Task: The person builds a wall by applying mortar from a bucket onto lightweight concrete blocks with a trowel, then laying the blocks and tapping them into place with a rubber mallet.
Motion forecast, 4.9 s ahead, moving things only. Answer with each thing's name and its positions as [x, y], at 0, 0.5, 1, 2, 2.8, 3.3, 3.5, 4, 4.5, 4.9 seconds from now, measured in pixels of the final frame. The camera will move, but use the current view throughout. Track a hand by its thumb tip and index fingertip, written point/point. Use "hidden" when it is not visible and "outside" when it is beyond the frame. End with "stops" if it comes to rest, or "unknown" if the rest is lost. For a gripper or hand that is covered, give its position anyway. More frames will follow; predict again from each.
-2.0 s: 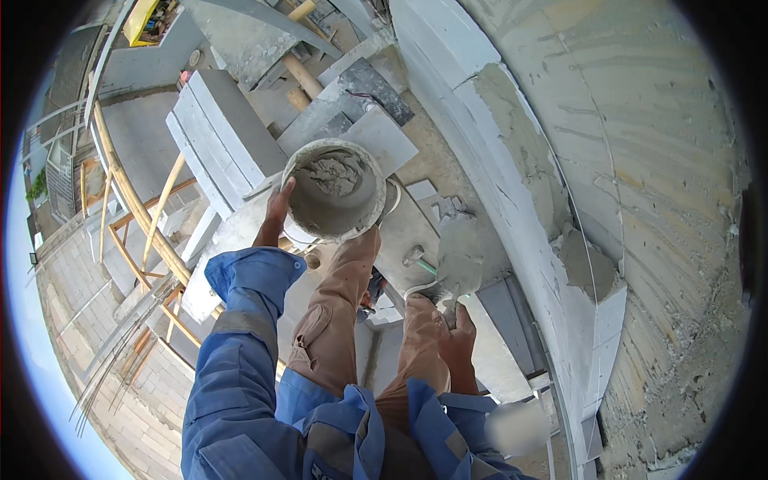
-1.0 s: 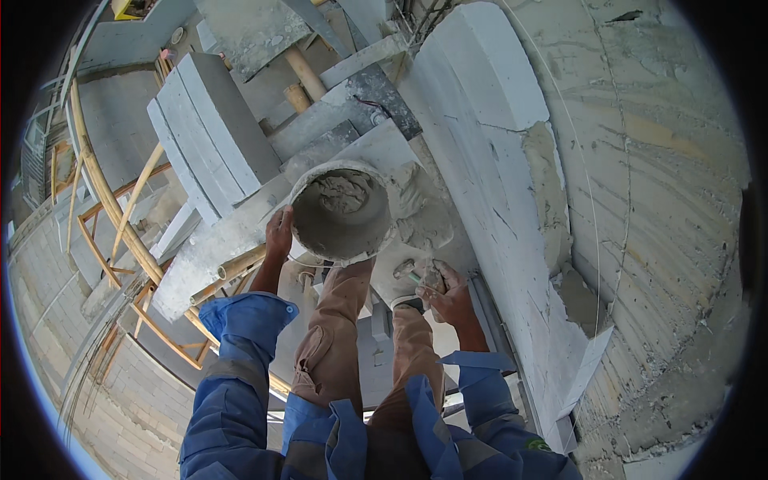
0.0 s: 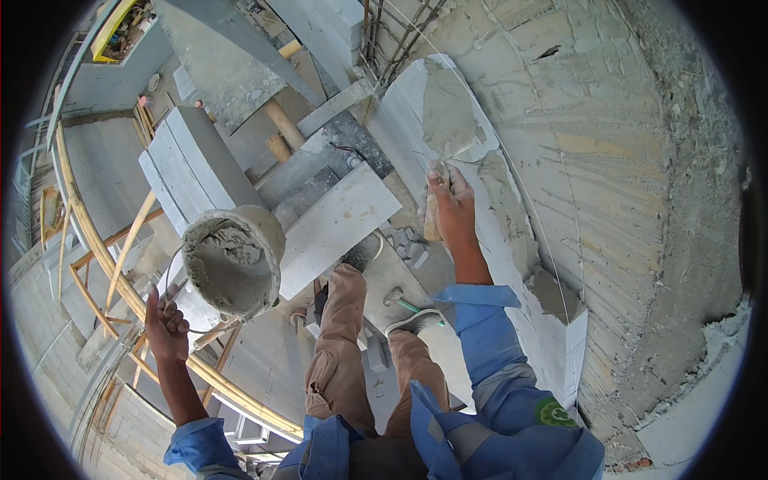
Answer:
mortar bucket: [234, 260] [191, 229] [199, 234] stops
wooden-handled trowel: [445, 142] [464, 187] [436, 198] [202, 233] stops
light grey concrete block: [332, 230] [332, 230] [332, 230] [334, 226] [356, 299] [578, 415] [650, 233] [609, 210] [572, 181] [539, 167]
left hand: [152, 286]/[175, 287] [135, 229]/[143, 234] [200, 286]/[202, 303] [299, 256]/[283, 233] [298, 332]/[286, 302] unknown
right hand: [433, 178]/[432, 172] [456, 206]/[444, 198] [431, 228]/[411, 213] [395, 222]/[406, 213] [408, 287]/[407, 262] [558, 441]/[625, 404] [597, 374]/[659, 342] [587, 321]/[633, 301] [570, 297]/[616, 278] [557, 276]/[601, 256]

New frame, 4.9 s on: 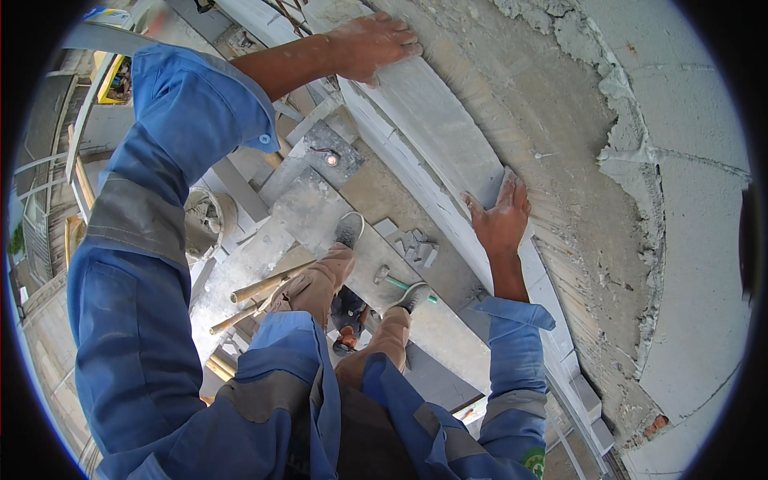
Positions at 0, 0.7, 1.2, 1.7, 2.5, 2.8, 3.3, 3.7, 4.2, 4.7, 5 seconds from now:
light grey concrete block: [426, 114] [423, 118] [424, 117] [437, 131] [432, 130] [433, 122] [429, 118] [433, 120] [427, 131] [428, 128] [443, 148]
left hand: [370, 82]/[418, 49] [373, 90]/[413, 66] [375, 92]/[414, 68] [367, 74]/[378, 38] [353, 44]/[333, 20] [356, 47]/[337, 29] [348, 51]/[333, 25] [345, 51]/[336, 20] [342, 47]/[350, 10] [341, 42]/[349, 13] [368, 81]/[409, 61]
right hand: [466, 197]/[511, 172] [459, 197]/[500, 172] [461, 201]/[500, 176] [504, 239]/[526, 221] [495, 250]/[522, 221] [498, 251]/[524, 220] [498, 254]/[525, 222] [510, 251]/[532, 230] [389, 296]/[399, 291] [388, 281]/[396, 274] [377, 291]/[381, 290]

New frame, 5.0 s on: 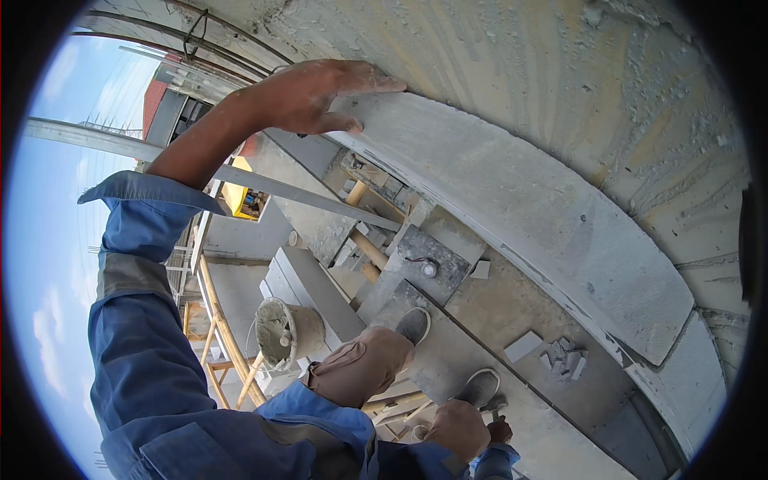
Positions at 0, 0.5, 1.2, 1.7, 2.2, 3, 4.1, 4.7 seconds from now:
light grey concrete block: [528, 206] [504, 193] [489, 180] [498, 186] [502, 191] [515, 206] hidden [465, 172]
rubber mallet with green handle: [496, 412] outside hidden hidden hidden hidden hidden [217, 30]
left hand: [354, 133]/[393, 84] [364, 138]/[408, 96] [366, 139]/[409, 107] [362, 136]/[414, 99] [364, 139]/[420, 100] [370, 150]/[434, 107] unknown
right hand: [493, 425]/[499, 423] [482, 441]/[483, 449] [441, 351]/[445, 358] [502, 242]/[480, 253] [572, 262]/[540, 265] [568, 268]/[554, 292] [630, 293]/[605, 317] [457, 187]/[470, 221]

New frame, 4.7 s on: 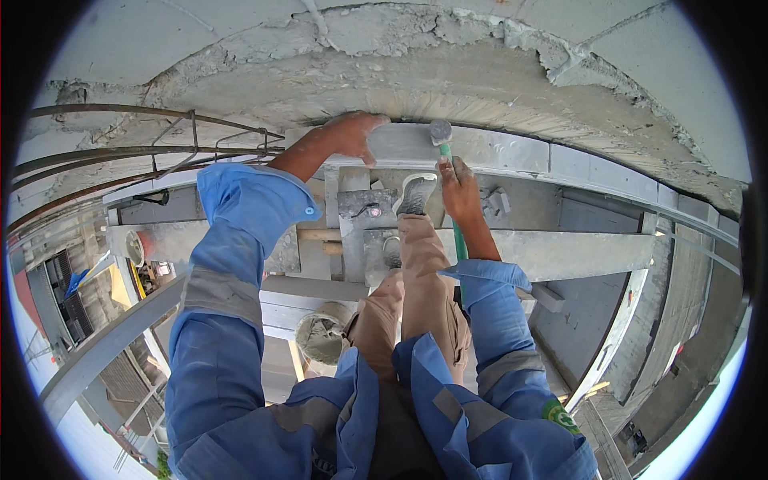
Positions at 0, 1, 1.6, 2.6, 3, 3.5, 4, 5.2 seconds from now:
light grey concrete block: [420, 145] [409, 145] [413, 144] [418, 145] [415, 142] [436, 144] stops
rubber mallet with green handle: [445, 152] [445, 148] [355, 152] [412, 145] [424, 164] [413, 165] [409, 156] [403, 159]
left hand: [369, 165]/[384, 121] [314, 160]/[304, 125] [314, 161]/[302, 124] [312, 161]/[313, 125] [312, 160]/[310, 123] [388, 127]/[379, 124] [383, 133]/[378, 125] [382, 126]/[380, 123]
right hand: [444, 158]/[446, 167] [443, 154]/[449, 162] [355, 153]/[366, 158] [408, 157]/[410, 163] [424, 169]/[427, 175] [421, 174]/[425, 176] [411, 163]/[412, 168] [403, 163]/[406, 174]

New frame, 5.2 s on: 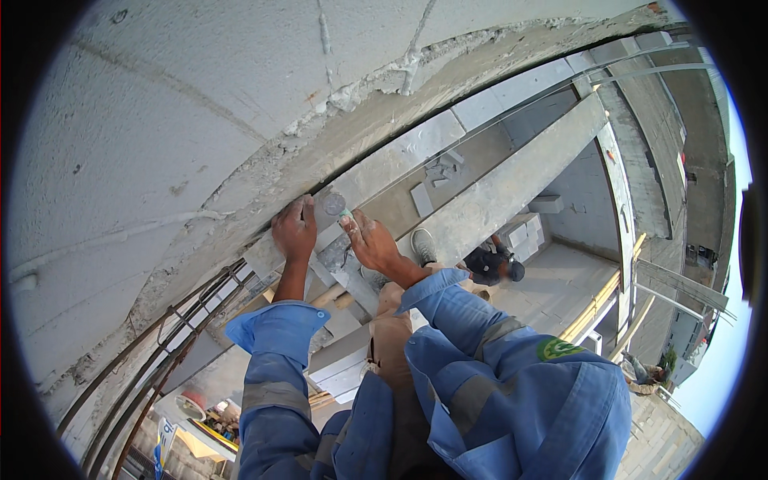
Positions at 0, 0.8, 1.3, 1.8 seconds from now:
light grey concrete block: [360, 184] [347, 191] stops
right hand: [346, 221]/[354, 224] [347, 218]/[354, 221] [344, 241]/[351, 233] [346, 234]/[354, 227]

